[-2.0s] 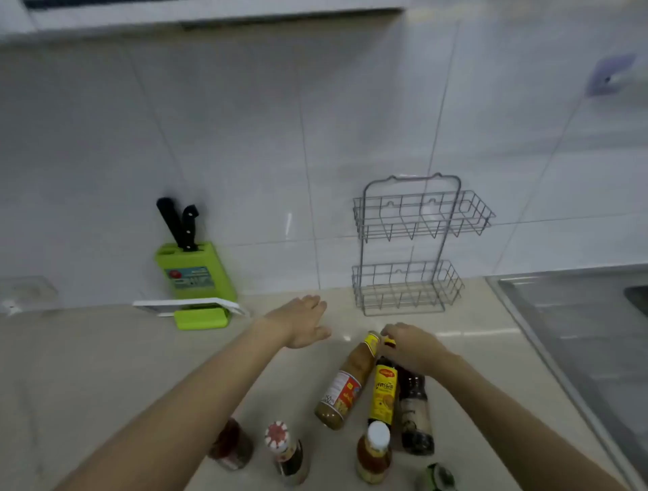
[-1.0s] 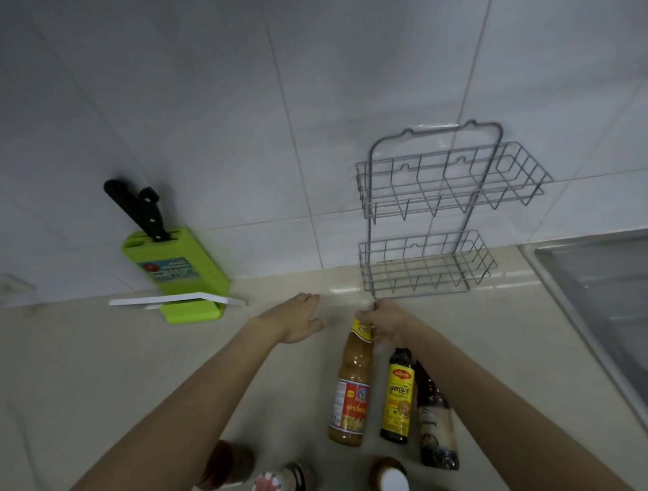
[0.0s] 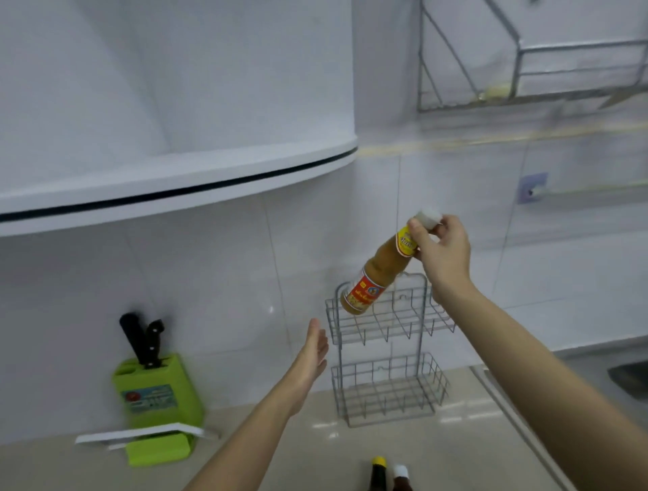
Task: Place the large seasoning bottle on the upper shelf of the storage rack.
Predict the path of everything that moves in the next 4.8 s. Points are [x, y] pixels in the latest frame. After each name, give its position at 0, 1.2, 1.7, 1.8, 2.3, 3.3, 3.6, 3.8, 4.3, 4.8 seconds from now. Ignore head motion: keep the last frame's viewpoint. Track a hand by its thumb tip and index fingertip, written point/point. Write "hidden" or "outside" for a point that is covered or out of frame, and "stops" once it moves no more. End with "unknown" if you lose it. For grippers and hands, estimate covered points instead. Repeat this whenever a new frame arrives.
large brown sauce bottle with red label: [385, 267] [344, 291] stops
Maggi bottle with yellow cap: [378, 479] [378, 479] [378, 479] [378, 479] [378, 479] [357, 476] [363, 394] [369, 337] [375, 284] [375, 306]
dark fish sauce bottle with white cap: [402, 481] [402, 481] [402, 481] [402, 481] [402, 481] [408, 457] [420, 372] [428, 317] [406, 273] [398, 292]
left hand: [316, 320]/[322, 330] [323, 315]/[336, 317] [337, 364]/[337, 370] [348, 398]/[346, 404] [373, 471]/[355, 477] [368, 418]/[362, 422] [371, 338]/[366, 341] [373, 285]/[366, 289] [384, 261]/[374, 260] [381, 267]/[376, 261]
right hand: [409, 216]/[422, 217] [330, 278]/[342, 273] [385, 347]/[386, 335] [394, 369]/[393, 362] outside/[413, 485] [407, 411]/[416, 404] [419, 327]/[428, 315] [426, 278]/[434, 264] [406, 254]/[415, 240] [398, 274]/[400, 260]

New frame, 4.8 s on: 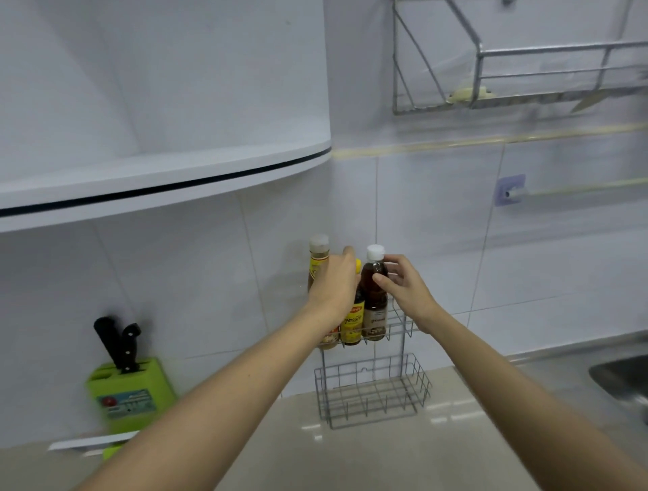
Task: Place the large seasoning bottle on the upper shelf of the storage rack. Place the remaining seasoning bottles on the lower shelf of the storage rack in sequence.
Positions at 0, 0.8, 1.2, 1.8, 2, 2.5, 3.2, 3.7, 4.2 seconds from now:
left hand: [357, 269]/[353, 264] [349, 280]/[352, 273] [201, 447]/[208, 440] outside outside outside outside outside outside
right hand: [376, 276]/[379, 262] [379, 277]/[385, 265] [298, 407]/[296, 414] outside outside outside outside outside outside/[163, 489]

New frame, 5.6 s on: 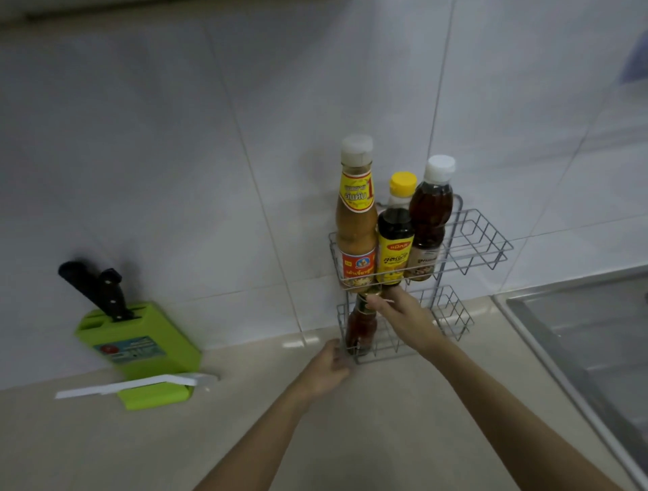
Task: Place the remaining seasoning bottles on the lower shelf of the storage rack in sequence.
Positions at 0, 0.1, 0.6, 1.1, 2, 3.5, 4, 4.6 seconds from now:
dark sauce bottle with red and white cap: outside outside outside outside outside outside [420, 367] [402, 320]
left hand: [347, 370]/[340, 339] [351, 372]/[350, 342] [350, 369]/[353, 342] [318, 406]/[319, 392] outside outside [317, 398]/[320, 391] [336, 358]/[341, 352]
right hand: [370, 297]/[366, 287] [361, 297]/[357, 286] [359, 298]/[357, 281] [380, 356]/[376, 341] outside outside [484, 323]/[486, 350] [426, 282]/[445, 305]

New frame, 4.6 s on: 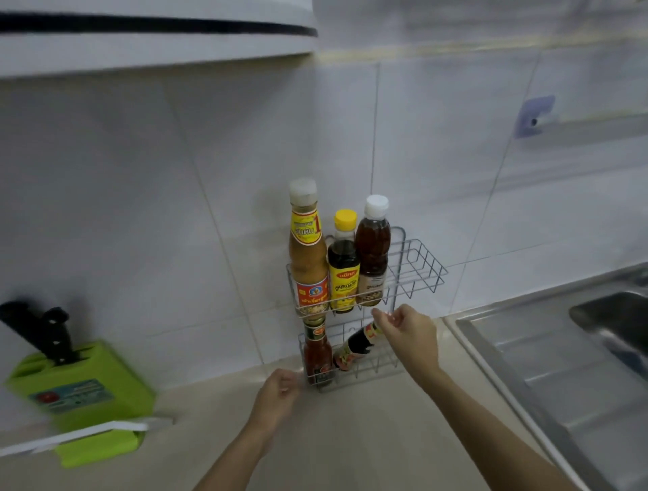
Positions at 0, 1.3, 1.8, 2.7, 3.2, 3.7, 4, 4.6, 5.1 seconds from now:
dark sauce bottle with red and white cap: [357, 345] [344, 348] stops
orange chili sauce bottle with yellow label: outside outside outside outside outside outside outside [413, 366] [399, 336]
left hand: [296, 388]/[301, 382] [311, 396]/[305, 374] outside outside outside outside outside [309, 422]/[314, 410] [309, 394]/[296, 368]
right hand: [377, 308]/[395, 329] [343, 341]/[349, 333] [369, 474]/[369, 464] outside outside outside outside [463, 356]/[466, 378] [422, 315]/[429, 321]

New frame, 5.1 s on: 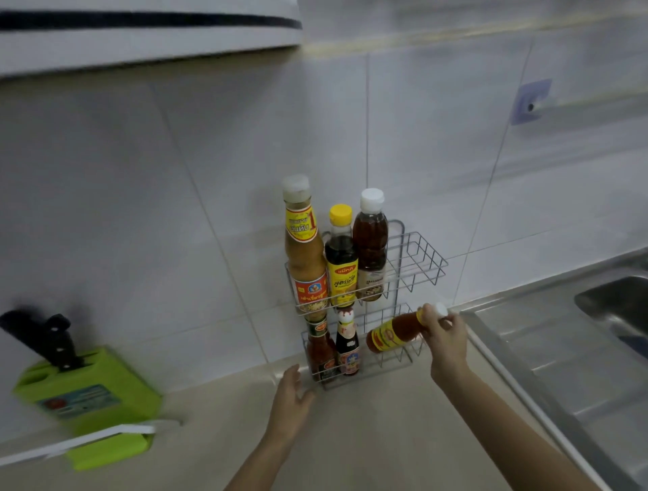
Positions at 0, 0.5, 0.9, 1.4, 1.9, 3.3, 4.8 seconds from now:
orange chili sauce bottle with yellow label: [402, 329] [378, 333] [371, 336] stops
left hand: [313, 391]/[300, 366] [328, 388]/[322, 352] [325, 390]/[320, 353] [327, 433]/[315, 400] outside outside outside
right hand: [424, 307]/[431, 314] [384, 307]/[381, 309] [365, 318]/[361, 317] [411, 362]/[410, 350] outside outside outside

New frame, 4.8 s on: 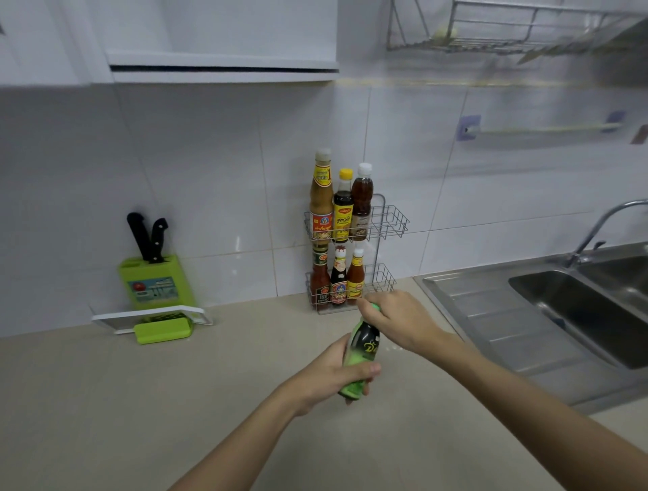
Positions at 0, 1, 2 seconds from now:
small green-labelled bottle: [360, 356] [364, 299] [372, 275]
green bottle cap: [373, 309] [389, 277] [376, 263]
left hand: [384, 367]/[375, 347] [339, 315]/[335, 307] [310, 272]/[313, 280]
right hand: [359, 300]/[375, 319] [383, 276]/[386, 284] [370, 270]/[376, 267]

